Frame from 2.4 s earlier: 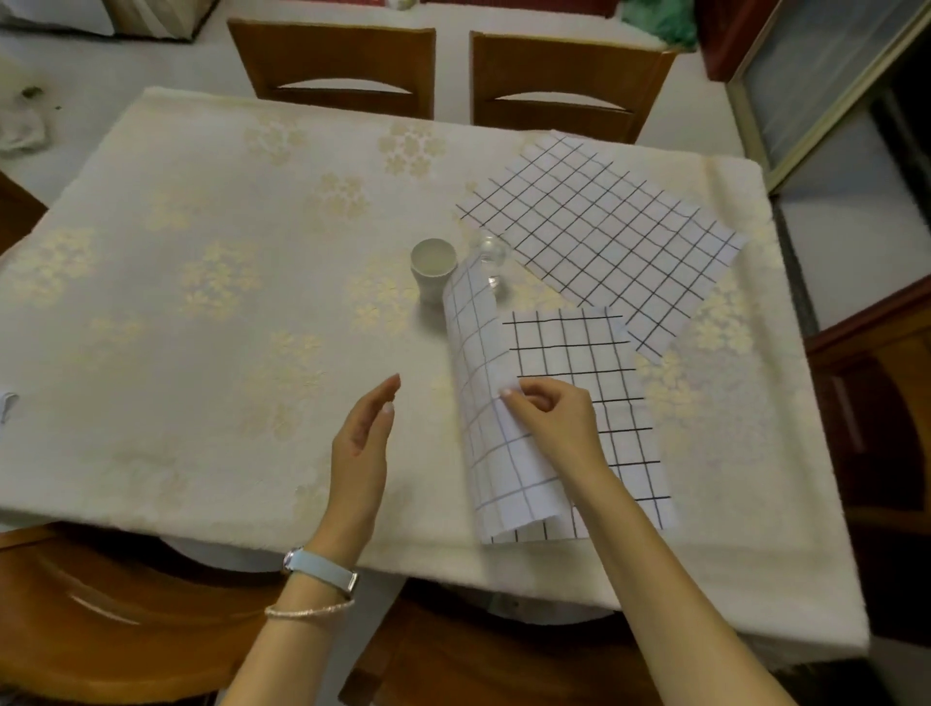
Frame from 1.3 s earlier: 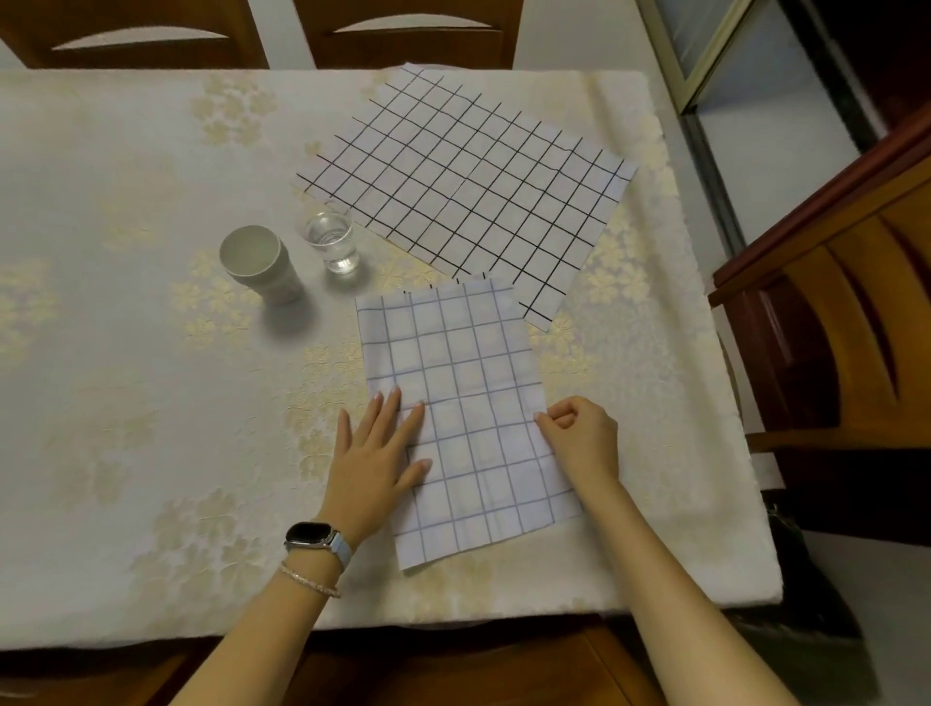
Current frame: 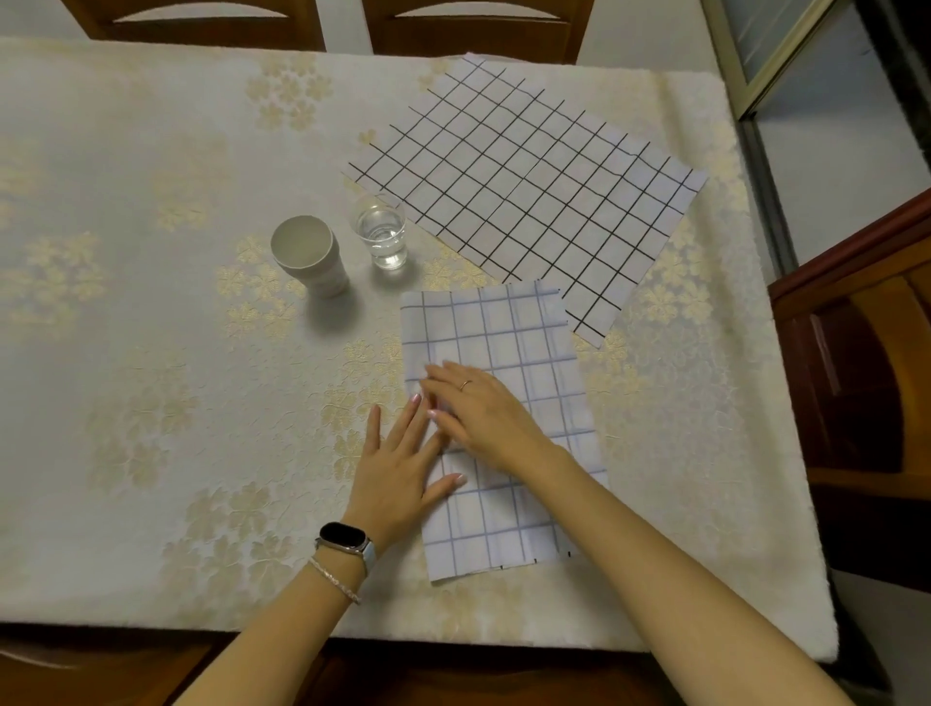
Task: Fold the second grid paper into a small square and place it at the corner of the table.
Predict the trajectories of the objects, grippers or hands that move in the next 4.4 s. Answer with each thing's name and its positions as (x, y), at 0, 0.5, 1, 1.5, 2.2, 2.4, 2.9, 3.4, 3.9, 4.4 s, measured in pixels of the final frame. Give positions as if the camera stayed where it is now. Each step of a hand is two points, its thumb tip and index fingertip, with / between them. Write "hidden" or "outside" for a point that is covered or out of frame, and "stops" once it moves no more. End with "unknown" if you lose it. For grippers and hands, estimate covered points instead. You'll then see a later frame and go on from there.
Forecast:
white grid paper sheet: (498, 428) (499, 427) (504, 426) (504, 423) (502, 430) (503, 427) (472, 454) (479, 460) (476, 427) (477, 426)
left hand: (463, 472)/(447, 417) (464, 473)/(448, 415) (435, 465)/(432, 409) (422, 470)/(414, 405) (424, 566)/(465, 541) (431, 557)/(468, 531) (389, 551)/(413, 528) (390, 455)/(393, 472) (388, 377)/(384, 393) (389, 374)/(372, 387)
right hand: (432, 408)/(423, 375) (398, 385)/(395, 335) (427, 416)/(435, 358) (423, 561)/(432, 471) (486, 571)/(481, 502) (487, 587)/(480, 507) (560, 552)/(550, 538) (561, 467)/(558, 449) (546, 384)/(552, 395) (543, 378)/(554, 388)

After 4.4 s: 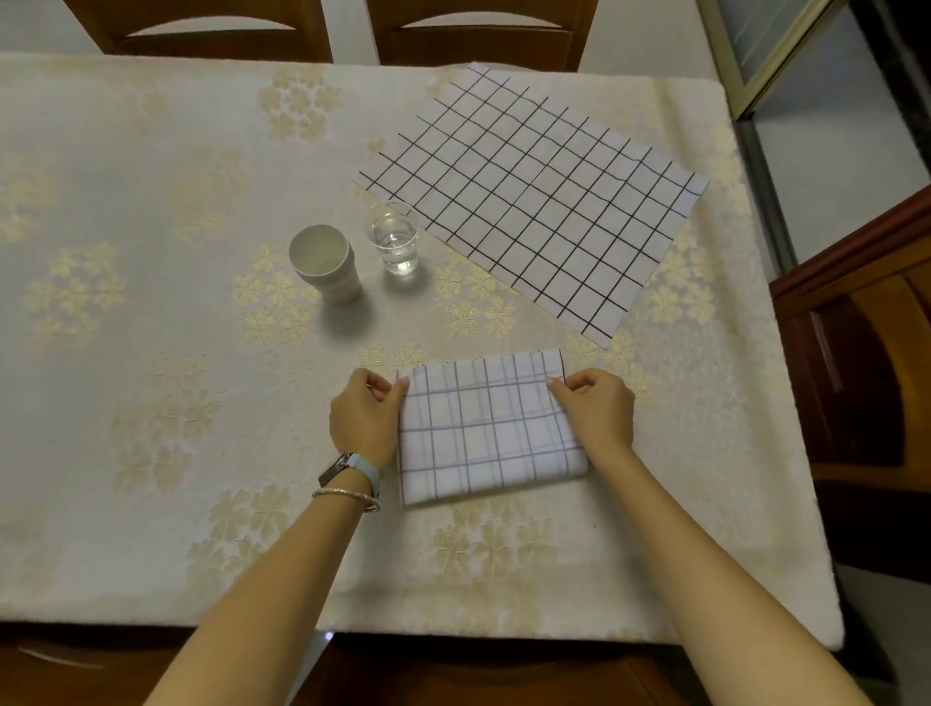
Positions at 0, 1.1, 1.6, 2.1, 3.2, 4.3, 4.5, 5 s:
white grid paper sheet: (489, 426) (483, 429) (485, 429) (483, 447) (473, 442) (472, 434) stops
left hand: (403, 377)/(386, 390) (444, 453)/(406, 392) (425, 408)/(410, 371) (414, 390)/(401, 372) (407, 506)/(405, 479) (459, 528)/(475, 507) (462, 528)/(477, 504) (475, 521)/(474, 492)
right hand: (552, 379)/(563, 389) (517, 447)/(531, 395) (549, 450)/(566, 407) (555, 518)/(576, 505) (543, 422)/(546, 390) (547, 524)/(534, 510) (551, 515)/(530, 490) (549, 487)/(521, 464)

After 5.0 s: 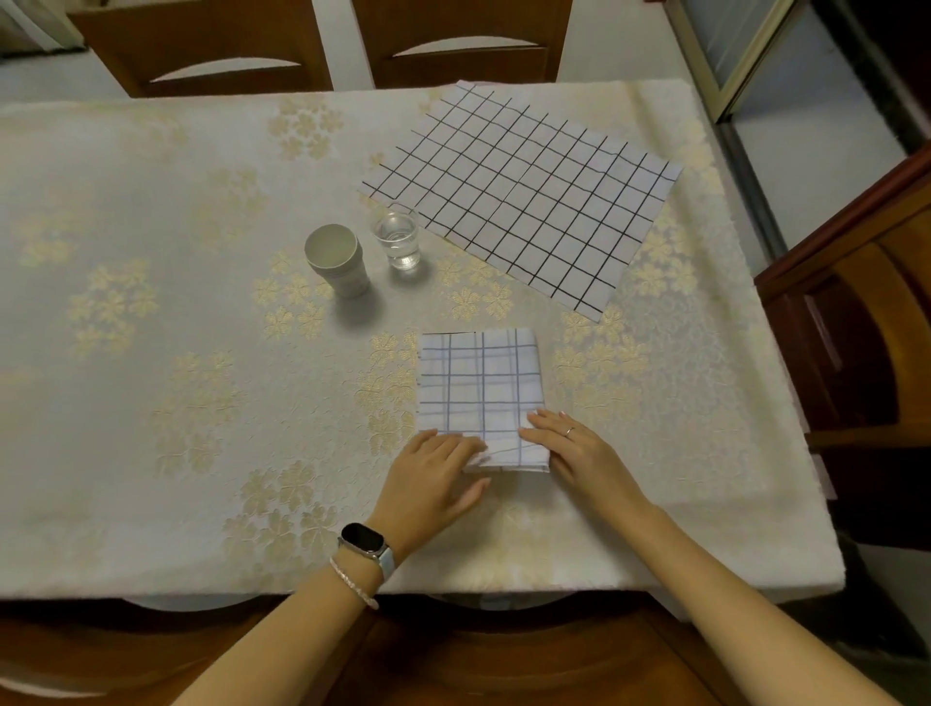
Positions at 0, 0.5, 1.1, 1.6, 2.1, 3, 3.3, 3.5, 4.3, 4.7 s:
white grid paper sheet: (480, 399) (479, 382) (480, 371) (481, 370) (479, 371) (475, 368) (481, 379) (482, 396) (480, 390) (436, 424)
left hand: (485, 476)/(483, 452) (422, 412)/(419, 415) (421, 375)/(413, 386) (462, 396)/(471, 366) (491, 393)/(490, 347) (433, 384)/(421, 361) (435, 432)/(423, 414) (445, 424)/(432, 410) (443, 380)/(454, 372) (385, 418)/(391, 401)
right hand: (553, 448)/(525, 428) (544, 403)/(546, 412) (536, 356)/(543, 368) (539, 354)/(545, 367) (512, 375)/(507, 343) (507, 356)/(502, 316) (515, 367)/(508, 335) (531, 406)/(526, 372) (517, 375)/(516, 364) (466, 393)/(455, 382)

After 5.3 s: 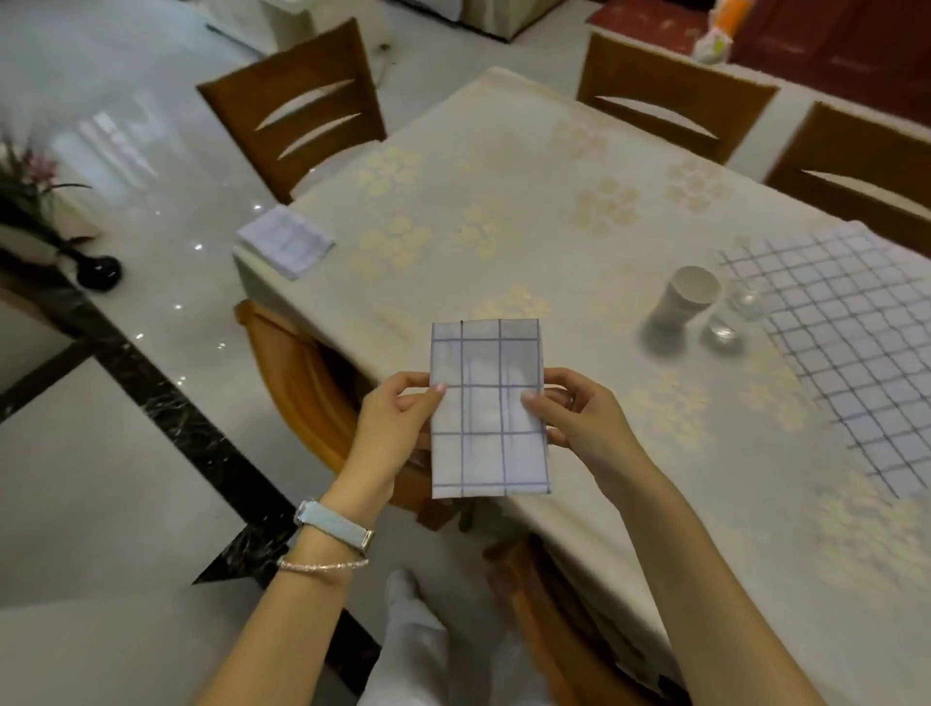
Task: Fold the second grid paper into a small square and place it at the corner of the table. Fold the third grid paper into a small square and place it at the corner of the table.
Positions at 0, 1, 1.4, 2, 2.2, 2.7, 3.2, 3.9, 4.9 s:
white grid paper sheet: (489, 408) (82, 304) (75, 222) (75, 107) (87, 74) (172, 52) (277, 112) (324, 185) (325, 171)
left hand: (442, 382)/(441, 379) (13, 307)/(18, 296) (14, 214)/(27, 214) (31, 87)/(41, 87) (53, 52)/(61, 51) (168, 24)/(181, 27) (297, 96)/(301, 93) (353, 177)/(358, 182) outside/(333, 8)
right hand: (529, 391)/(524, 378) (105, 277)/(103, 273) (96, 197)/(97, 198) (100, 98)/(104, 98) (111, 67)/(122, 68) (200, 73)/(208, 72) (286, 144)/(290, 138) (313, 202)/(323, 208) (290, 62)/(314, 70)

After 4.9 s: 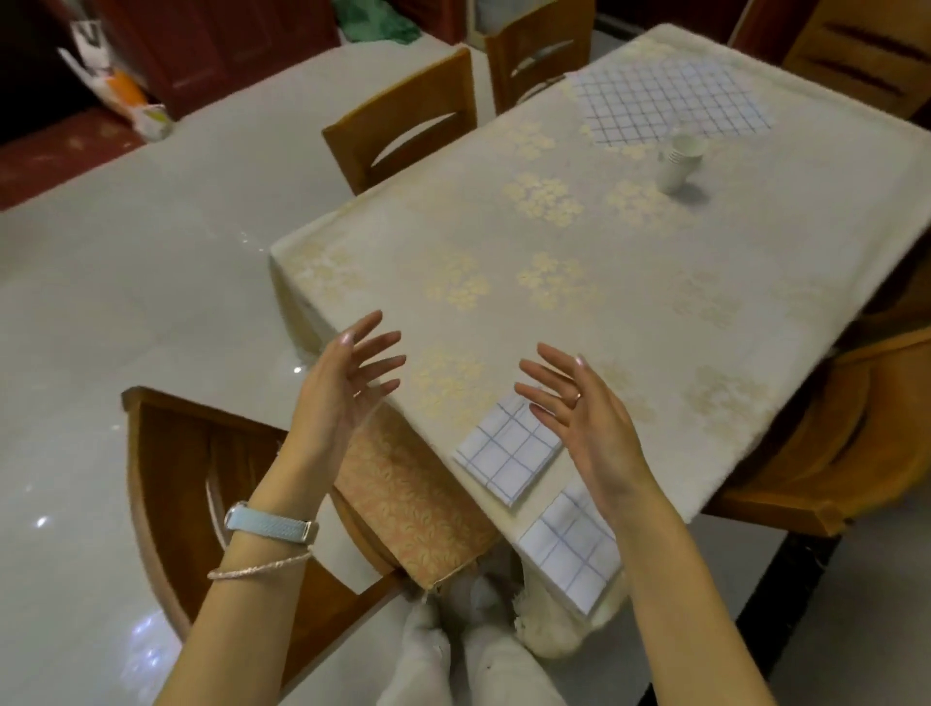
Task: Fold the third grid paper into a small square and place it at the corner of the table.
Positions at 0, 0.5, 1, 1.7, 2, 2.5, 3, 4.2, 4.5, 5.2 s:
left hand: (349, 329)/(382, 313) outside/(7, 438) outside outside outside outside outside outside outside outside
right hand: (576, 359)/(539, 347) (303, 400)/(266, 391) outside outside outside outside outside outside outside outside

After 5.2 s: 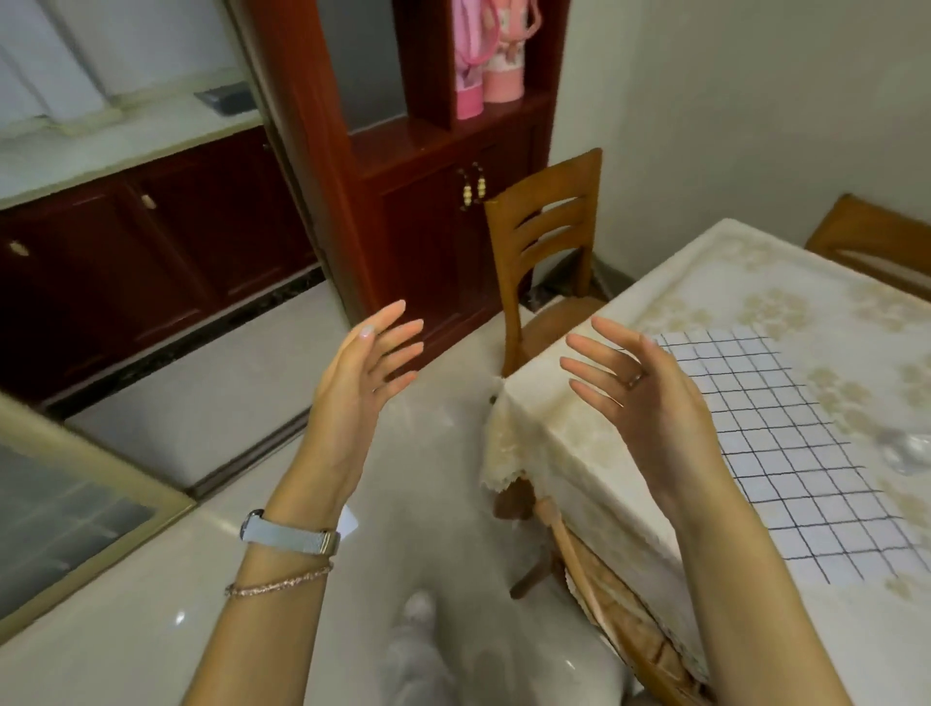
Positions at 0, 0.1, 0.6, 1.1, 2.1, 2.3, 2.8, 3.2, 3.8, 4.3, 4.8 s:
white grid paper sheet: (771, 444) (771, 444) (771, 444) (771, 444) (712, 443) (714, 441) (719, 413) (721, 392) (688, 396) (684, 404) (686, 407)
left hand: (369, 328)/(403, 306) (398, 286)/(431, 270) (532, 246)/(559, 247) (665, 299)/(688, 304) (697, 542)/(738, 554) (705, 550)/(746, 556) (755, 471)/(794, 477) (710, 350)/(727, 354) (616, 334)/(610, 344) (616, 339)/(618, 340) (618, 339)/(619, 337)
right hand: (645, 337)/(594, 324) (654, 318)/(609, 303) (716, 356)/(690, 337) (780, 433)/(764, 416) (708, 578)/(720, 610) (717, 575)/(725, 589) (772, 466)/(771, 459) (760, 402)/(766, 399) (655, 383)/(681, 385) (659, 385)/(691, 393) (655, 394)/(695, 392)

